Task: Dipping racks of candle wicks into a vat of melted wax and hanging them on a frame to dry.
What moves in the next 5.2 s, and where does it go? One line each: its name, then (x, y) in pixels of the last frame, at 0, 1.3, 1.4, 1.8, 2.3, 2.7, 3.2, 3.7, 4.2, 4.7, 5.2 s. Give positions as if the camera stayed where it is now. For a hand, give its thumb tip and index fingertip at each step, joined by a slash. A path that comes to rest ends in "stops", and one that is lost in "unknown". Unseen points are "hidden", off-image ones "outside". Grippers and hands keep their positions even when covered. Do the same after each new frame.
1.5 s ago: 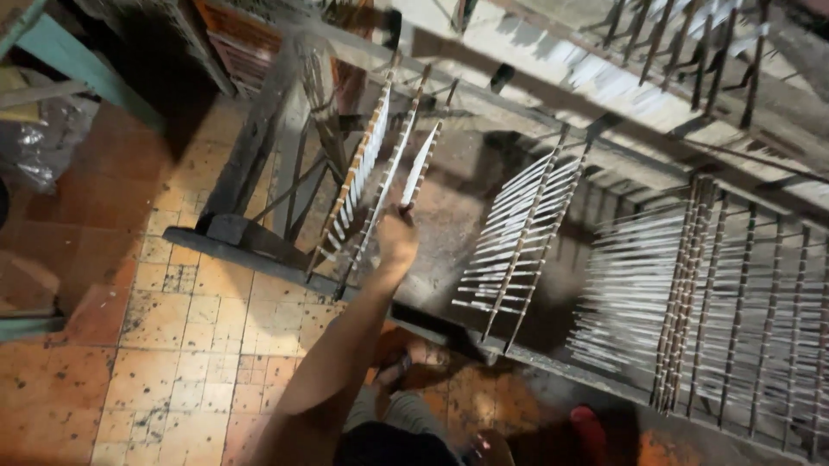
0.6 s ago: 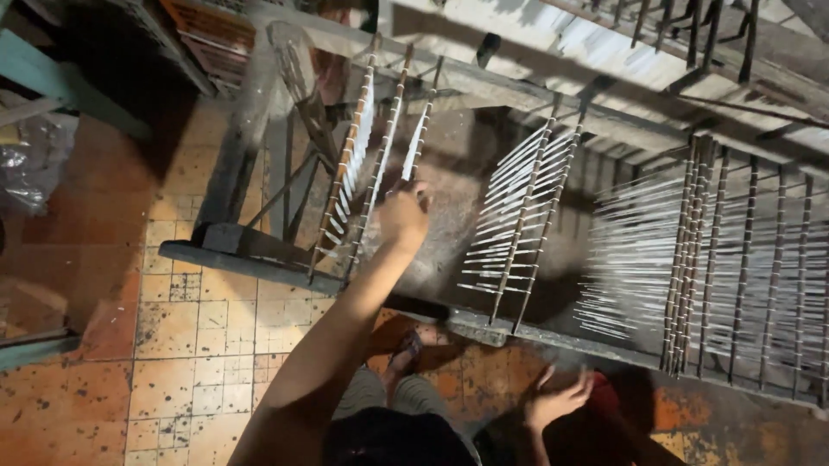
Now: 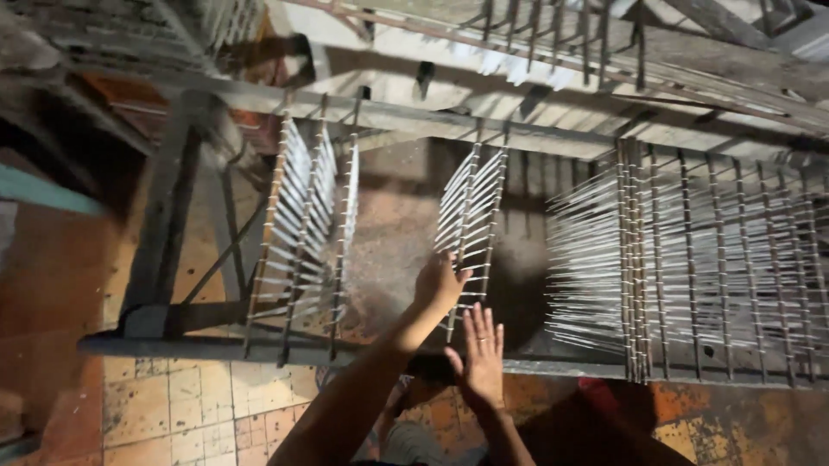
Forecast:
wooden rod of wax-coated wicks: (464, 233) outside outside hidden hidden hidden hidden hidden outside outside outside
left hand: (468, 271)/(453, 259) outside outside unknown
right hand: (446, 348)/(466, 313) outside/(513, 463) outside outside unknown

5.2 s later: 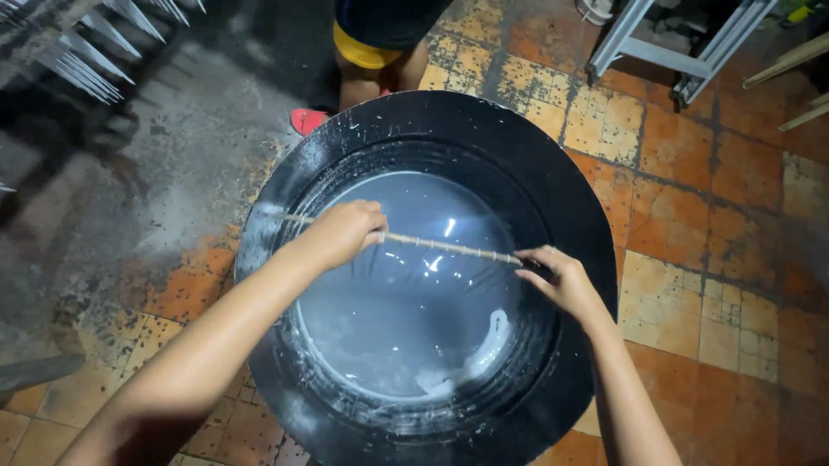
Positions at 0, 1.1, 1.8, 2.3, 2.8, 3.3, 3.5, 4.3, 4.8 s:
wooden rod of wax-coated wicks: (414, 242) (395, 287) (412, 268) (448, 264) (456, 295) (452, 309) (450, 314) (450, 339) (462, 367)
left hand: (382, 243)/(376, 237) (378, 288)/(373, 288) (384, 266)/(382, 263) (404, 272)/(396, 262) (408, 301)/(398, 283) (410, 323)/(398, 303) (408, 328)/(397, 309) (396, 356)/(386, 335) (398, 383)/(391, 360)
right hand: (517, 273)/(515, 259) (460, 298)/(461, 297) (496, 280)/(493, 278) (577, 292)/(580, 283) (569, 371)/(571, 354) (384, 339)/(406, 298) (378, 345)/(399, 315) (374, 370)/(387, 338) (439, 371)/(444, 326)

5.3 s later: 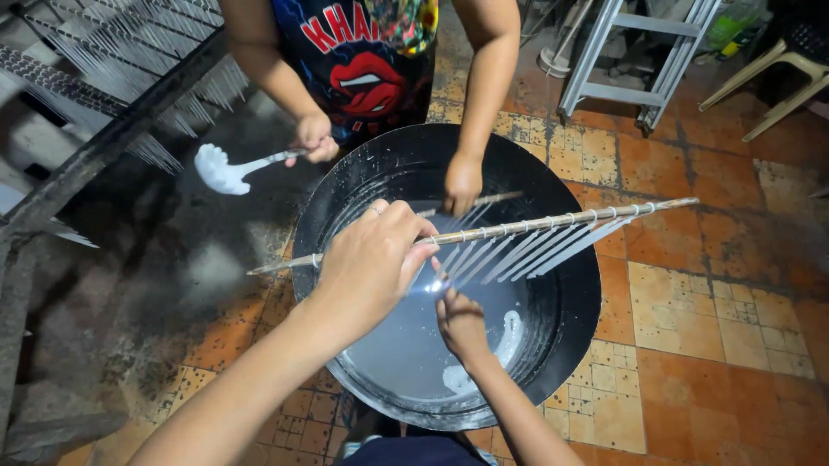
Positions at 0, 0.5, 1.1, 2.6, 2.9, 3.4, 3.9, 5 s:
wooden rod of wax-coated wicks: (473, 234) (476, 235) (479, 249) (430, 258) (434, 243) (421, 289) (424, 281) (475, 224)
left hand: (431, 251)/(427, 240) (428, 252)/(427, 240) (436, 262)/(431, 258) (415, 260)/(411, 259) (411, 243)/(409, 241) (402, 285)/(400, 289) (404, 277)/(403, 280) (432, 227)/(426, 216)
right hand: (437, 301)/(443, 292) (426, 329)/(436, 323) (409, 321)/(412, 285) (517, 266)/(515, 262) (500, 249)/(498, 247) (471, 295)/(473, 295) (480, 292)/(481, 289) (547, 241)/(546, 219)

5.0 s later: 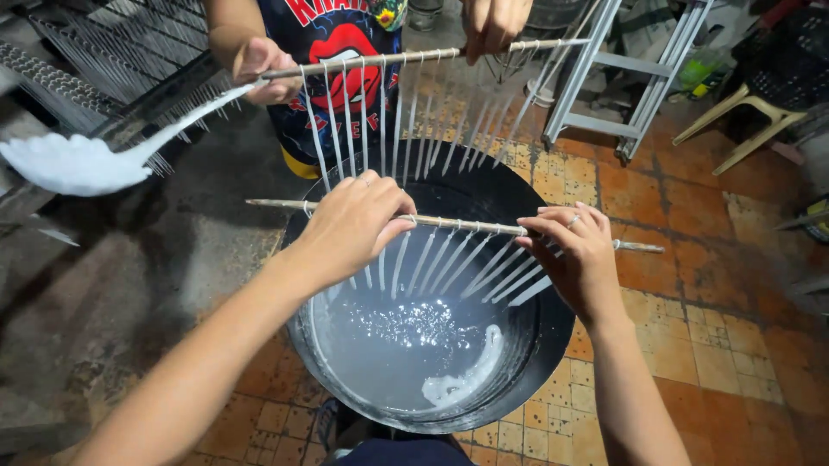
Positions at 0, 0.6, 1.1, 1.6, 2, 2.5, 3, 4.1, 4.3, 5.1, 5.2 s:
wooden rod of wax-coated wicks: (453, 224) (451, 227) (448, 237) (433, 254) (417, 258) (422, 257) (418, 257) (421, 260) (422, 263) (418, 258) (414, 253)
left hand: (412, 225)/(407, 214) (413, 228)/(408, 214) (388, 239)/(388, 224) (434, 265)/(429, 252) (428, 267)/(417, 261) (430, 265)/(420, 261) (430, 263)/(420, 258) (432, 266)/(424, 260) (432, 270)/(423, 265) (425, 266)/(416, 259) (419, 260)/(412, 253)
right hand: (521, 244)/(520, 223) (519, 242)/(520, 229) (513, 246)/(511, 239) (486, 265)/(492, 252) (562, 274)/(560, 252) (566, 285)/(565, 264) (583, 280)/(585, 261) (536, 328)/(531, 307) (489, 330)/(489, 304) (430, 370)/(430, 337) (426, 380)/(426, 352)

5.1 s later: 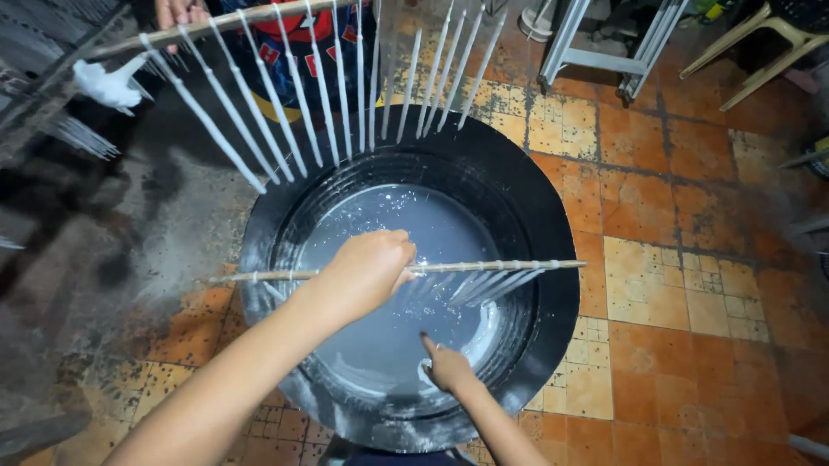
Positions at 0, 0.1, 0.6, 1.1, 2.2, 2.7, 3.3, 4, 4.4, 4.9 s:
wooden rod of wax-coated wicks: (399, 269) (397, 254) (403, 238) (382, 286) (402, 278) (401, 286) (391, 333) (367, 329) (371, 356) (399, 362)
left hand: (408, 278)/(398, 272) (403, 262)/(394, 254) (389, 243)/(385, 242) (373, 292)/(383, 286) (417, 285)/(401, 271) (431, 298)/(411, 277) (362, 412)/(355, 407) (287, 376)/(288, 377) (232, 335)/(230, 315) (276, 352)/(278, 329)
right hand: (424, 365)/(423, 329) (421, 375)/(419, 343) (432, 353)/(421, 339) (427, 348)/(424, 319) (464, 296)/(455, 269) (494, 309)/(485, 293) (466, 362)/(457, 350) (428, 358)/(423, 348) (444, 379)/(443, 367) (463, 387)/(456, 373)

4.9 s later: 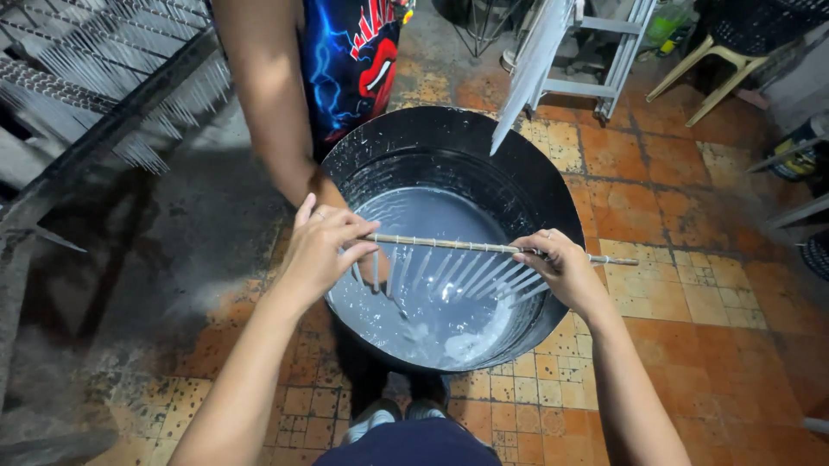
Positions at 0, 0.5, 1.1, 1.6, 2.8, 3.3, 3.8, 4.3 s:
wooden rod of wax-coated wicks: (469, 246) (466, 250) (438, 219) (431, 256) (449, 247) (486, 194) (491, 189) (484, 190)
left hand: (375, 247)/(376, 230) (416, 256)/(417, 242) (407, 222)/(404, 218) (397, 258)/(397, 259) (411, 254)/(407, 245) (436, 197)/(427, 187) stops
right hand: (518, 260)/(512, 252) (512, 261)/(505, 254) (473, 229)/(472, 217) (448, 251)/(448, 253) (484, 253)/(482, 247) (550, 212)/(543, 196) (553, 207)/(548, 188) (544, 208)/(539, 184)

